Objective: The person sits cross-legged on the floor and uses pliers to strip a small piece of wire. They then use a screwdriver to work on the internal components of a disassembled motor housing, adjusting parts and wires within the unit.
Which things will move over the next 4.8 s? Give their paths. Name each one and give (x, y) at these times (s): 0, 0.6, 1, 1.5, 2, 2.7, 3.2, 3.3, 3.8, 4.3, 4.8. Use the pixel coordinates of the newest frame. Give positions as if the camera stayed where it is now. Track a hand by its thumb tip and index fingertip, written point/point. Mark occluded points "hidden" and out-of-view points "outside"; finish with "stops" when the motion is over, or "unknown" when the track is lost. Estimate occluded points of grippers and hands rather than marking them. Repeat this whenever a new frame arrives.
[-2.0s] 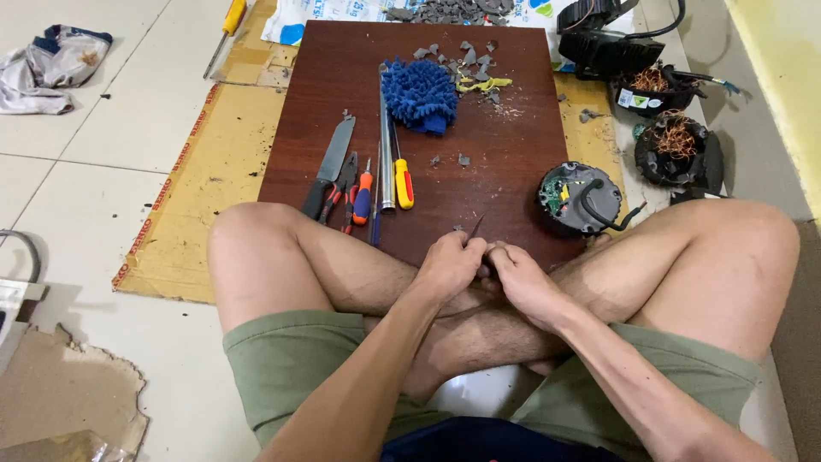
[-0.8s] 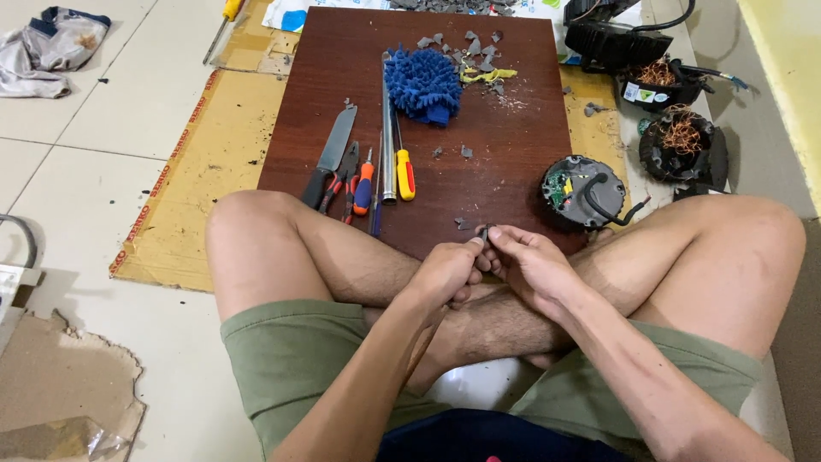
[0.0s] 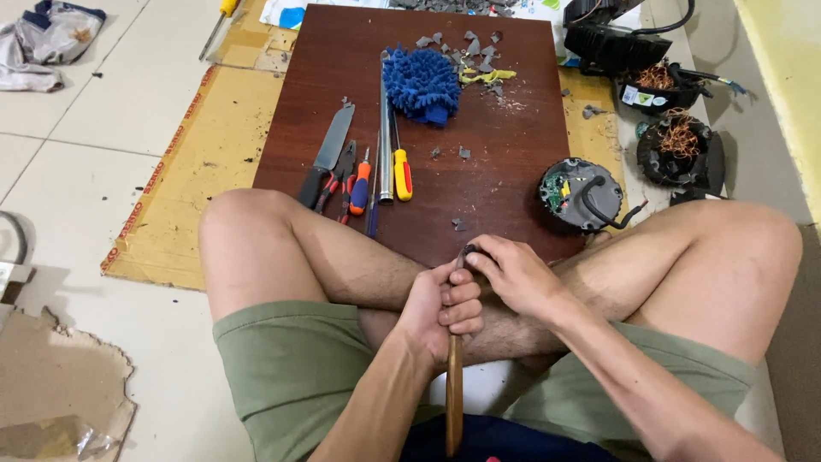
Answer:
wooden-handled paring knife: (455, 349) (415, 314) (423, 314) (423, 318) (423, 316) (441, 333) (438, 324) (438, 325) (430, 333) (453, 308) (439, 333)
small copper wire coil: (471, 252) (487, 235) (482, 241) (475, 257) (482, 243) (485, 244) (495, 231) (494, 232) (494, 230) (491, 231) (486, 240)
left hand: (456, 258)/(451, 279) (455, 227)/(448, 242) (477, 245)/(476, 249) (463, 247)/(461, 256) (479, 247)/(470, 248) (470, 229)/(470, 245) (491, 234)/(488, 235) (487, 233)/(483, 236) (465, 224)/(482, 258) (482, 236)/(488, 270) (476, 240)/(482, 265)
right hand: (470, 258)/(470, 254) (492, 237)/(480, 242) (486, 246)/(473, 255) (476, 252)/(473, 261) (482, 240)/(482, 252) (488, 238)/(485, 261) (506, 230)/(492, 242) (505, 230)/(494, 241) (502, 228)/(494, 228) (502, 229)/(488, 233) (491, 240)/(481, 245)

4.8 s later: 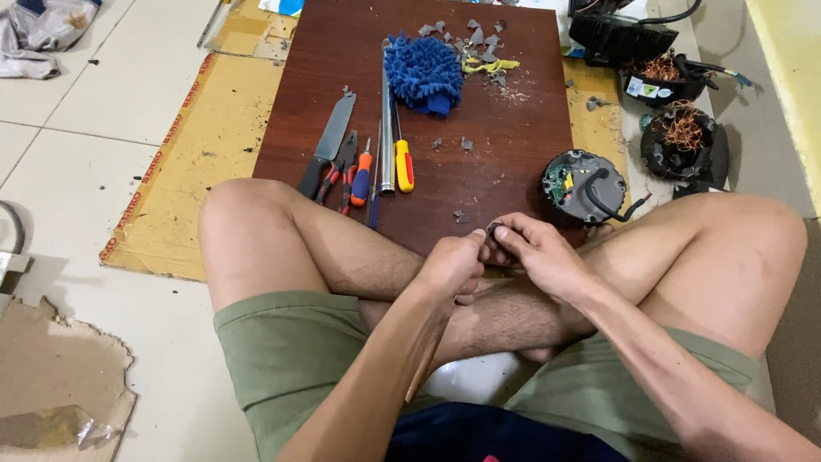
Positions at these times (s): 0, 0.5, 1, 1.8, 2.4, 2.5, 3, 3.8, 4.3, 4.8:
wooden-handled paring knife: (443, 323) (466, 331) (418, 262) (462, 224) (470, 228) (469, 225) (429, 291) (431, 293) (432, 294) (422, 295)
left hand: (482, 231)/(487, 256) (470, 249)/(473, 269) (441, 179)/(441, 190) (494, 236)/(482, 238) (489, 226)/(478, 240) (489, 228)/(475, 241) (484, 222)/(483, 239) (486, 232)/(476, 244) (486, 225)/(489, 239) (475, 227)/(473, 234)
right hand: (496, 231)/(486, 236) (486, 244)/(487, 235) (500, 229)/(490, 230) (497, 232)/(491, 235) (505, 228)/(493, 232) (503, 223)/(495, 234) (514, 219)/(501, 234) (495, 226)/(497, 238) (510, 216)/(498, 234) (497, 215)/(499, 229)

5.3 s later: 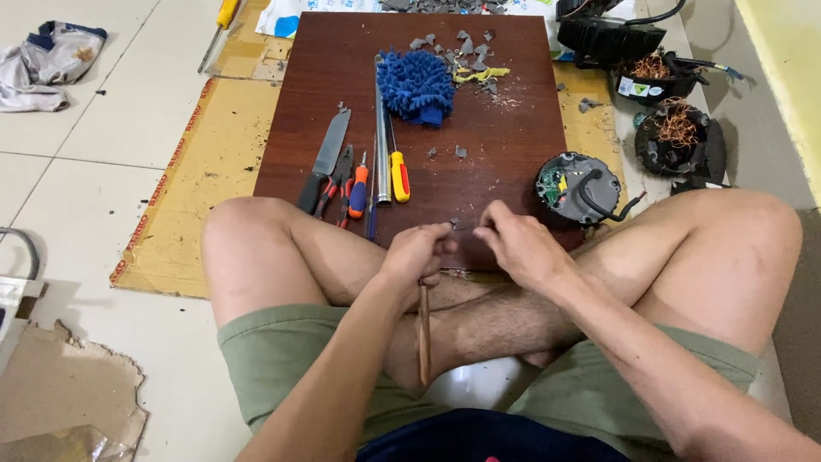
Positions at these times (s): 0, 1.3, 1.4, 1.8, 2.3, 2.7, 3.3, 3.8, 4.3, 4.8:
wooden-handled paring knife: (423, 302) (430, 302) (430, 299) (414, 235) (380, 202) stops
small copper wire coil: (482, 226) hidden hidden hidden (503, 208) (504, 200) stops
red and black pliers: (339, 182) (339, 182) (339, 182) (339, 182) (339, 182) (339, 189) (320, 147) (468, 200) (468, 209) (467, 210)
left hand: (445, 228)/(449, 234) (455, 226)/(448, 251) (450, 220)/(447, 243) (397, 198)/(397, 208) (357, 188)/(350, 173) (355, 214)/(323, 191) (336, 170)/(322, 176) (456, 227)/(447, 202) (463, 240)/(449, 193) (460, 239)/(449, 203)
right hand: (480, 232)/(489, 228) (560, 168)/(552, 161) (531, 184)/(522, 189) (511, 204)/(505, 205) (510, 205)/(500, 206) (513, 202)/(505, 198) (521, 200)/(513, 196) (522, 197)/(516, 190) (515, 204)/(513, 195) (513, 207)/(510, 199)

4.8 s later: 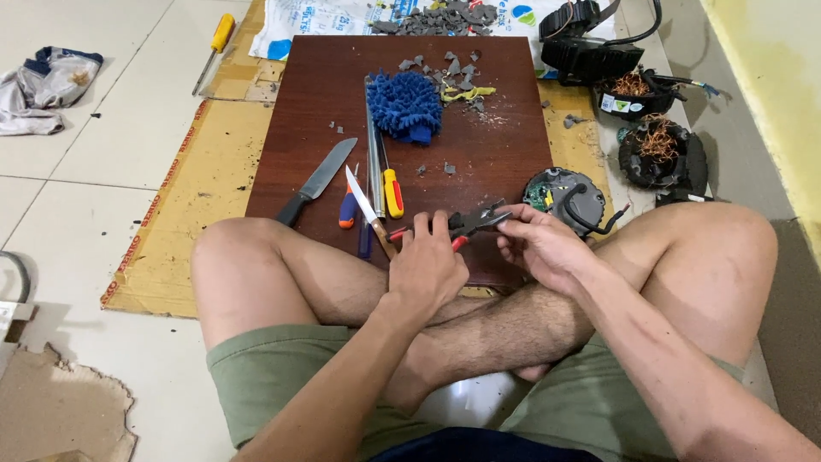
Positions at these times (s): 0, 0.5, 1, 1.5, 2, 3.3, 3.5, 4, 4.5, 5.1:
small copper wire coil: (498, 214) (498, 214) (496, 217) (496, 216) (467, 169) (488, 220) (481, 225) (498, 224) (485, 228) (458, 252)
red and black pliers: (457, 227) (455, 228) (455, 235) (455, 236) (458, 214) (462, 262) (455, 265) (428, 247) (350, 204) (355, 211)
left hand: (450, 256)/(439, 220) (446, 256)/(438, 218) (450, 264)/(439, 227) (448, 262)/(439, 242) (473, 227)/(466, 240) (475, 275)/(474, 287) (468, 271)/(471, 283) (441, 246)/(446, 254) (396, 213)/(371, 197) (459, 261)/(447, 257)
right hand: (502, 223)/(499, 215) (502, 226)/(497, 216) (499, 229)/(492, 221) (500, 228)/(493, 222) (449, 287)/(439, 272) (491, 225)/(488, 228) (489, 228)/(490, 228) (505, 218)/(494, 216) (498, 226)/(489, 222) (466, 252)/(465, 247)

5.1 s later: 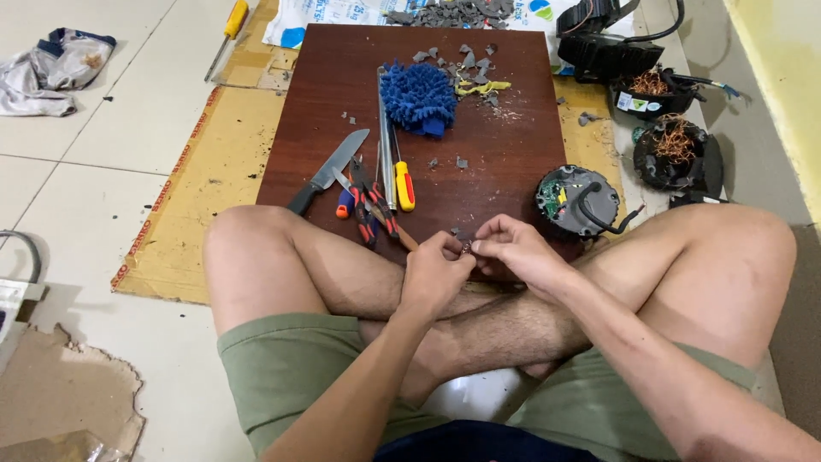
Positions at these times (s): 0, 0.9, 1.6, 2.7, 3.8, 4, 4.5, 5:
small copper wire coil: (468, 246) (468, 243) (483, 215) (471, 223) (520, 257) (494, 267) (509, 255) (506, 255)
left hand: (469, 255)/(457, 251) (461, 247)/(461, 249) (427, 229)/(430, 223) (434, 235)/(436, 228) (502, 237)/(514, 240) (478, 227)/(487, 227) (500, 239)/(498, 235) (495, 263)/(491, 256)
right hand: (476, 246)/(476, 242) (509, 215)/(510, 206) (545, 198)/(538, 204) (515, 207)/(511, 216) (524, 199)/(511, 211) (494, 210)/(482, 233) (512, 222)/(495, 235) (489, 230)/(486, 234)

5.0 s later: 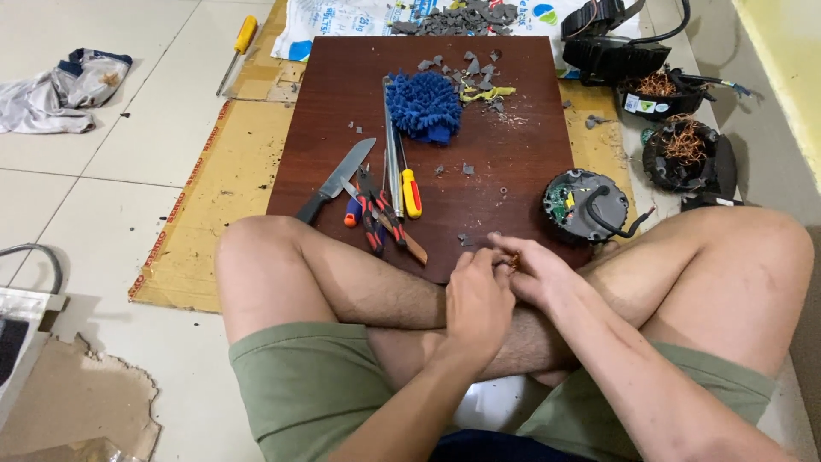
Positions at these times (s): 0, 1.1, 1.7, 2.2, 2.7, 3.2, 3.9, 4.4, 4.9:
wooden-handled paring knife: (384, 222) (384, 222) (384, 222) (384, 222) (373, 209) (364, 197) (377, 210) stops
small copper wire coil: (512, 262) hidden (688, 111) (677, 125) stops
red and black pliers: (375, 210) (375, 210) (375, 210) (375, 210) (375, 210) (368, 192) (385, 192) stops
orange and blue screwdriver: (354, 207) (354, 207) (354, 207) (354, 207) (354, 207) (354, 207) (345, 196) stops
round motor housing with circuit board and cable: (585, 205) (585, 205) (585, 205) (585, 205) (541, 226) (514, 241) stops
thin dark blue tool: (377, 240) (377, 240) (377, 240) (377, 240) (377, 240) (352, 226) hidden hidden hidden
left hand: (501, 269)/(497, 262) (464, 265)/(454, 266) (464, 288)/(455, 285) (463, 283)/(456, 278) (454, 258)/(433, 239) (418, 235)/(403, 221) (372, 209)/(345, 199) (368, 196)/(355, 204) (385, 212)/(356, 202)
right hand: (496, 235)/(493, 239) (661, 170)/(649, 174) (727, 134)/(701, 141) (582, 191)/(591, 192) (535, 223)/(564, 199) (516, 216)/(532, 223) (518, 212)/(539, 219) (518, 212)/(542, 216) (506, 237)/(524, 213)

